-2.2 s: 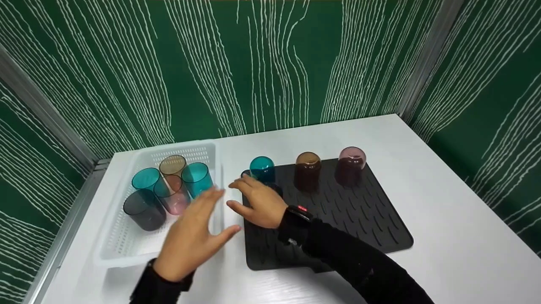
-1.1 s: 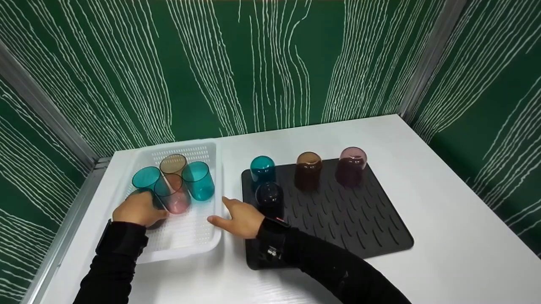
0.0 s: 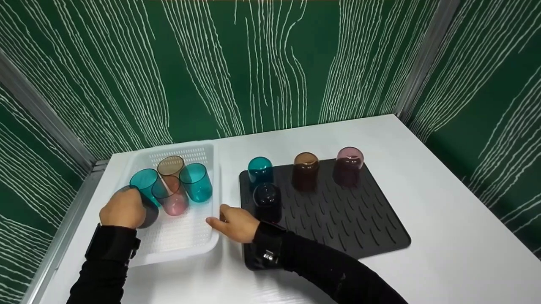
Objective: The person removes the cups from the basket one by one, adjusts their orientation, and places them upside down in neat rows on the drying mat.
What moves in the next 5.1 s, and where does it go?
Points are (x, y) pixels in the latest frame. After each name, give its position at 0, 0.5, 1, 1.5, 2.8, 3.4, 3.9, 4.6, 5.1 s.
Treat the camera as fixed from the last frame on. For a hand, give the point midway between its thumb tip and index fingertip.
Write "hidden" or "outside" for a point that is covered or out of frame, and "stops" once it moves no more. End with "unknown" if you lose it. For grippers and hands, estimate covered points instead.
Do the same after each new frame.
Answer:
smoky gray cup: (137, 208) (126, 184) (168, 168) (224, 184) (313, 175) (314, 194) stops
left hand: (152, 204) (145, 189) (180, 178) (221, 191) (272, 225) (280, 262) stops
right hand: (226, 221) (227, 220) (227, 195) (253, 167) (324, 161) (315, 185) (310, 188) (309, 186) (299, 170)

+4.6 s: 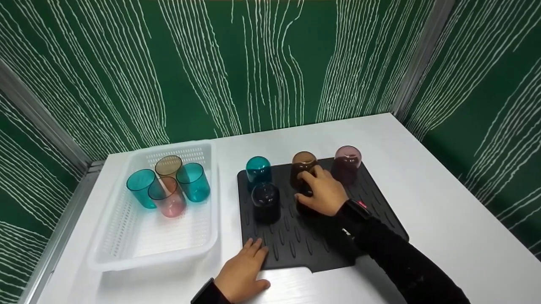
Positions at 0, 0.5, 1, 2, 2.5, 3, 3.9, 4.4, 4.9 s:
pink translucent cup: (167, 197) (167, 197) (167, 197) (168, 197) (168, 197) (168, 197) (165, 182) (177, 166) (229, 171)
left hand: (279, 264) (280, 263) (265, 230) (199, 171) (190, 182) (187, 188) (182, 180) (197, 173) (233, 177)
right hand: (308, 185) (298, 169) (263, 175) (225, 204) (226, 212) (224, 212) (223, 213) (226, 201) (269, 147)

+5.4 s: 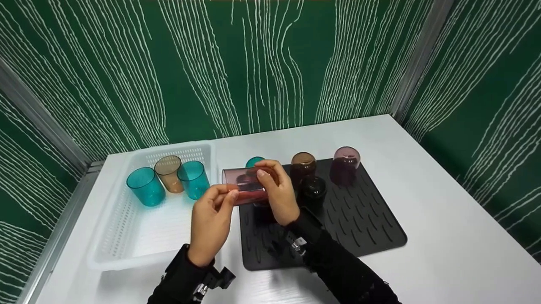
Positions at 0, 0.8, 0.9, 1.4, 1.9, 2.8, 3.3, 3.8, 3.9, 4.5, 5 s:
pink translucent cup: (249, 186) (282, 182) (295, 178) (342, 169) (355, 184) (357, 192) stops
left hand: (248, 188) (266, 203) (269, 208) (280, 240) (281, 251) (281, 251) (282, 252) (280, 248) (281, 244) (267, 200) (217, 170)
right hand: (269, 166) (300, 164) (310, 162) (356, 153) (362, 169) (357, 180) (356, 173) (350, 161) (344, 160) (296, 168) (246, 186)

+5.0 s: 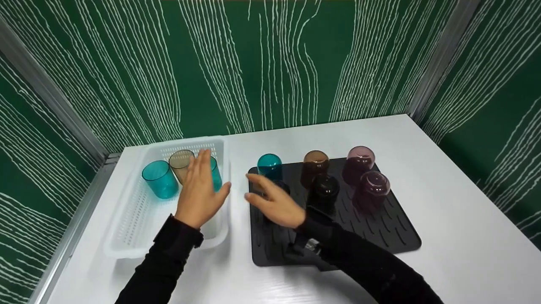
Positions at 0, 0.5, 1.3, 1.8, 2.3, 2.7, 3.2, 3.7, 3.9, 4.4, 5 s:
teal translucent cup: (212, 174) (212, 174) (206, 176) (206, 177) (201, 175) (203, 157) (261, 163) (274, 179) (277, 181) (283, 183) (287, 200)
left hand: (230, 165) (222, 165) (218, 176) (218, 179) (214, 178) (219, 164) (258, 169) (269, 182) (272, 186) (277, 194) (282, 223)
right hand: (258, 182) (238, 199) (235, 213) (235, 214) (237, 206) (263, 169) (288, 154) (293, 162) (296, 165) (300, 168) (297, 185)

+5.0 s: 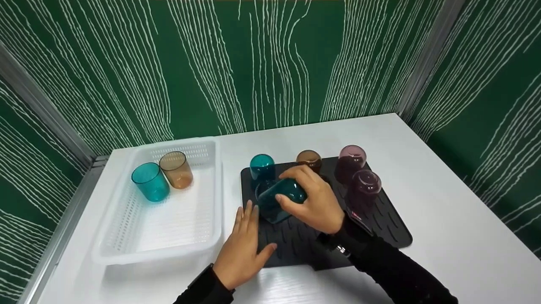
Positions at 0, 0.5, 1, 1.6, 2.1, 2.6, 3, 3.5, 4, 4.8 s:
teal translucent cup: (281, 200) (279, 221) (273, 236) stops
left hand: (276, 223) (275, 244) (271, 248) (271, 248) (272, 241) (267, 219) (239, 187) (204, 159) (187, 163) (174, 181)
right hand: (291, 185) (283, 207) (271, 224) (268, 227) (267, 228) (260, 225) (248, 201) (231, 174) (222, 196) (226, 204)

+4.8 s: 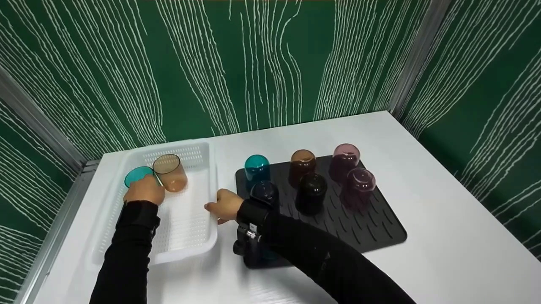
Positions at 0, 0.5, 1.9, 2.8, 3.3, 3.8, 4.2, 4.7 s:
teal translucent cup: (143, 185) (146, 190) (229, 174) (264, 201) (309, 198) (319, 214) (319, 229) (319, 231)
left hand: (167, 184) (163, 189) (231, 171) (263, 211) (271, 228) (267, 242) (266, 250) (266, 251)
right hand: (221, 206) (221, 205) (259, 149) (279, 183) (322, 185) (325, 202) (321, 215) (320, 219)

